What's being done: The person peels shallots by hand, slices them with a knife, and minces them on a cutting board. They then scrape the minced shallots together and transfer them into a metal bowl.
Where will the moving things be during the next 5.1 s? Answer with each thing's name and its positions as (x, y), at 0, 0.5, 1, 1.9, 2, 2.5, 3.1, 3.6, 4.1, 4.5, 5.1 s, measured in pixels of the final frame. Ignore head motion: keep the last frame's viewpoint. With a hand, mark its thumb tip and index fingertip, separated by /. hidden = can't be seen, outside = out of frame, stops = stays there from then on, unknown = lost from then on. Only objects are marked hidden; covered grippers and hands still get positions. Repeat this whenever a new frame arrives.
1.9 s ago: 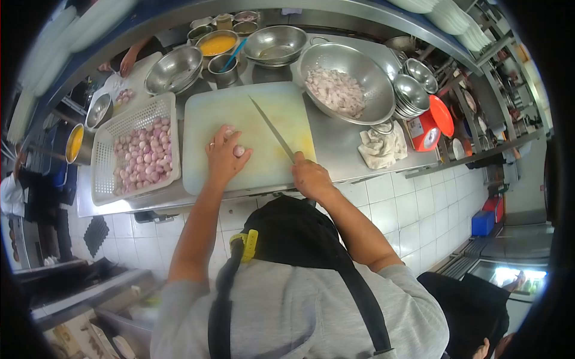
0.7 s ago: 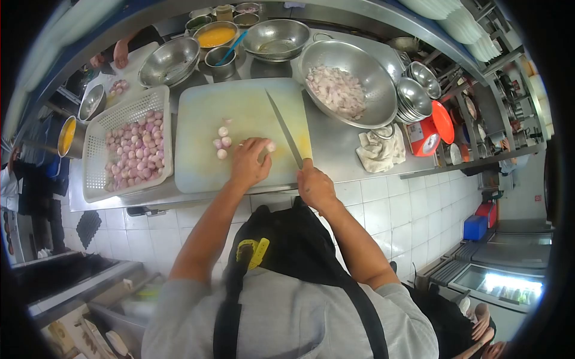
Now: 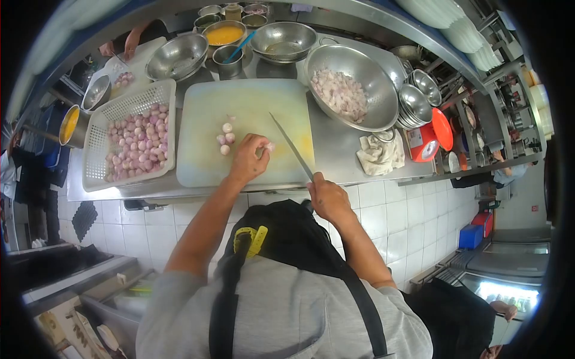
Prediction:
peeled shallot: (269, 146) (272, 147) (267, 142) (271, 141) (271, 140) (278, 146) (282, 159) (278, 138) (273, 140) stops
left hand: (268, 150)/(267, 145) (272, 152)/(271, 143) (262, 142)/(263, 139) (257, 134)/(274, 133) (256, 135)/(275, 134) (261, 146)/(276, 137) (259, 157)/(282, 139) (281, 144)/(277, 131) (274, 141)/(274, 136) stops
right hand: (311, 185)/(318, 184) (312, 185)/(320, 185) (312, 184)/(320, 185) (313, 183)/(321, 184) (312, 183)/(321, 184) (313, 183)/(321, 183) (312, 183)/(320, 184) (312, 184)/(320, 184) (313, 189)/(321, 187) (314, 197)/(321, 194) (309, 193)/(318, 191)

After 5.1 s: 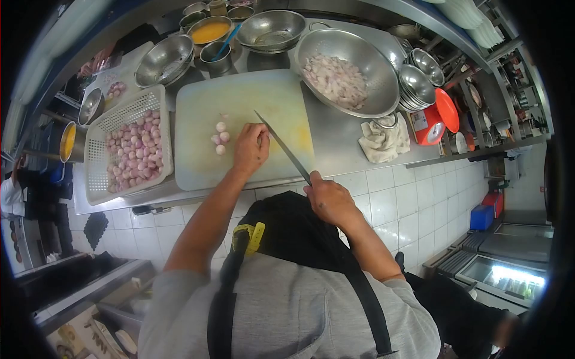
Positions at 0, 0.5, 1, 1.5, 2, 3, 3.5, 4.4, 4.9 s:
kitchen knife: (286, 149) (273, 134) (284, 147) (287, 156) (286, 153) (279, 149) (282, 153) (286, 151) (287, 156)
left hand: (266, 134)/(266, 129) (270, 139)/(269, 133) (267, 143)/(267, 137) stops
right hand: (308, 189)/(317, 185) (289, 166)/(297, 163) (310, 179)/(316, 176) (315, 190)/(320, 188) (314, 189)/(320, 186) (303, 180)/(310, 177) (309, 189)/(315, 186) (309, 182)/(317, 180) (313, 190)/(321, 188)

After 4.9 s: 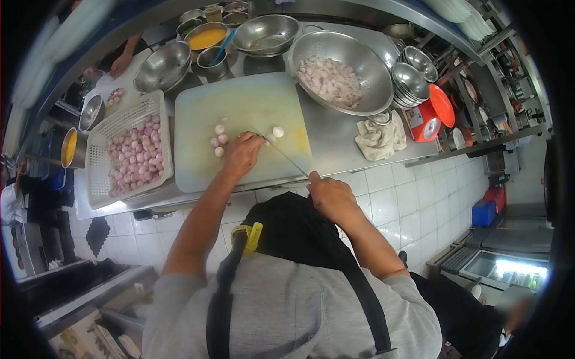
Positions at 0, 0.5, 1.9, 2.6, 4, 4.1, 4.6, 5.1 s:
left hand: (260, 143)/(262, 142) (260, 144)/(262, 142) (260, 144)/(260, 143) (260, 145)/(261, 142) (241, 142)/(248, 136) (243, 141)/(249, 135) (264, 154)/(266, 148) (266, 152)/(267, 148)
right hand: (311, 188)/(318, 186) (305, 179)/(310, 176) (303, 181)/(309, 177) (309, 187)/(316, 184) (302, 178)/(310, 178) stops

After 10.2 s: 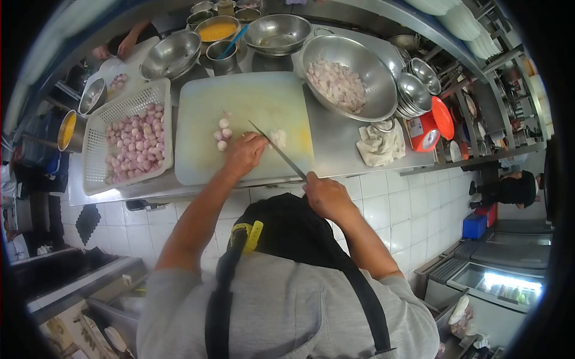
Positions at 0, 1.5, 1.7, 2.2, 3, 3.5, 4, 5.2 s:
peeled shallot: (268, 142) (267, 142) (267, 142) (280, 137) stops
peeled shallot: (222, 145) (222, 145) (222, 145) (223, 145) (261, 140) (259, 140) (260, 140) (265, 138)
left hand: (265, 146)/(266, 142) (262, 145)/(264, 143) (262, 145)/(264, 143) (229, 147)/(226, 138) (263, 145)/(261, 139) (259, 146)/(259, 141) (259, 145)/(261, 141) (262, 139)/(264, 137)
right hand: (306, 186)/(312, 183) (306, 186)/(315, 185) (304, 185)/(312, 182) (294, 183)/(302, 181) (302, 182)/(310, 181) (304, 187)/(312, 185) (299, 184)/(307, 181) (300, 179)/(308, 177)

